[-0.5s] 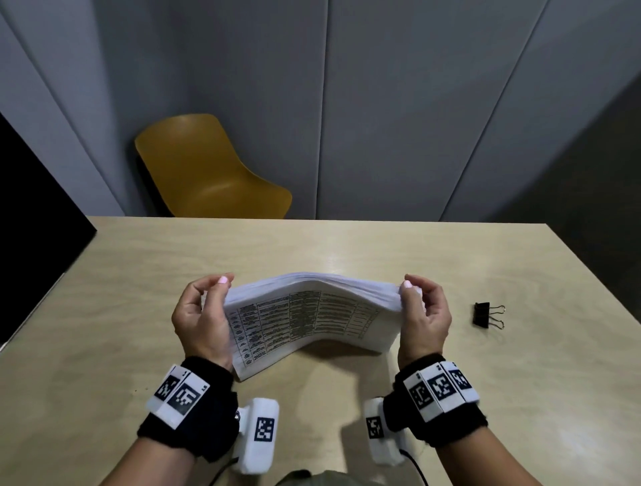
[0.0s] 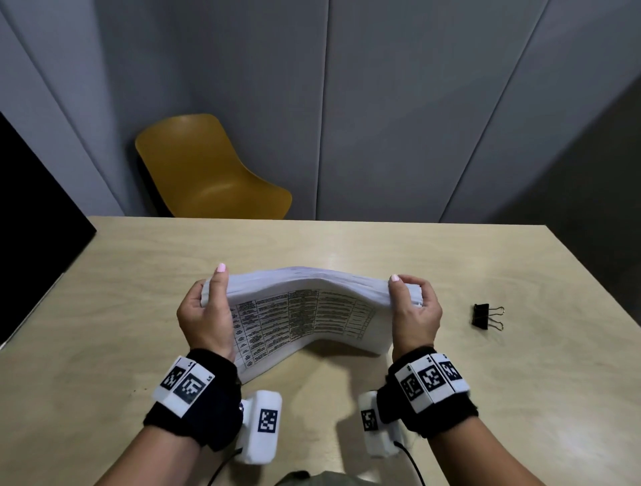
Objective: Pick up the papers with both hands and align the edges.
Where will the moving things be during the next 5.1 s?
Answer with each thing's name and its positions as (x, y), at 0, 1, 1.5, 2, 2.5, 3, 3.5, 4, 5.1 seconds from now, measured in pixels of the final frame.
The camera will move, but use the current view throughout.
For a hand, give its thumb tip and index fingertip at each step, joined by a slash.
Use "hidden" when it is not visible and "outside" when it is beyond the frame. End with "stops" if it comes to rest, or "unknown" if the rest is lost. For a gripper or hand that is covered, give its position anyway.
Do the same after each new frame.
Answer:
stack of printed papers: (309, 314) (305, 307) (307, 305) (296, 302) (326, 288) (315, 301) (317, 305) (317, 315) (321, 324)
left hand: (220, 264)/(228, 293) (249, 307)/(243, 312) (252, 313)/(249, 309) (245, 315)/(249, 307) (226, 325)/(240, 306) (265, 299)/(266, 280) (259, 282)/(251, 261) (244, 275)/(249, 246) (279, 304)/(265, 263)
right hand: (395, 276)/(395, 280) (366, 321)/(367, 295) (367, 325)/(369, 309) (369, 302)/(422, 278) (381, 302)/(378, 289) (348, 300)/(355, 304) (381, 274)/(393, 262) (392, 274)/(392, 239) (367, 301)/(376, 273)

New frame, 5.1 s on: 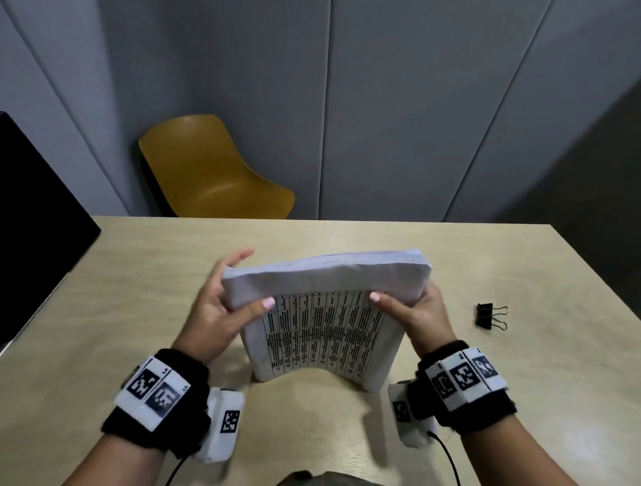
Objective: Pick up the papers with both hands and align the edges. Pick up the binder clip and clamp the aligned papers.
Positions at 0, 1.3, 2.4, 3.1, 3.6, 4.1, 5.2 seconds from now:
stack of printed papers: (322, 323) (319, 372) (329, 394) (340, 395) (349, 399) (351, 392) (330, 389)
black binder clip: (487, 316) (487, 316) (360, 352) (377, 289) (388, 305) (383, 300) (345, 291)
left hand: (281, 303)/(267, 263) (289, 367)/(282, 354) (298, 387)/(288, 373) (304, 383)/(299, 376) (312, 382)/(300, 390) (311, 376)/(304, 379) (296, 383)/(282, 361)
right hand: (368, 300)/(377, 272) (413, 331)/(421, 337) (352, 351)/(365, 350) (390, 291)/(399, 272) (381, 333)/(357, 281) (374, 275)/(364, 289) (381, 287)/(395, 266)

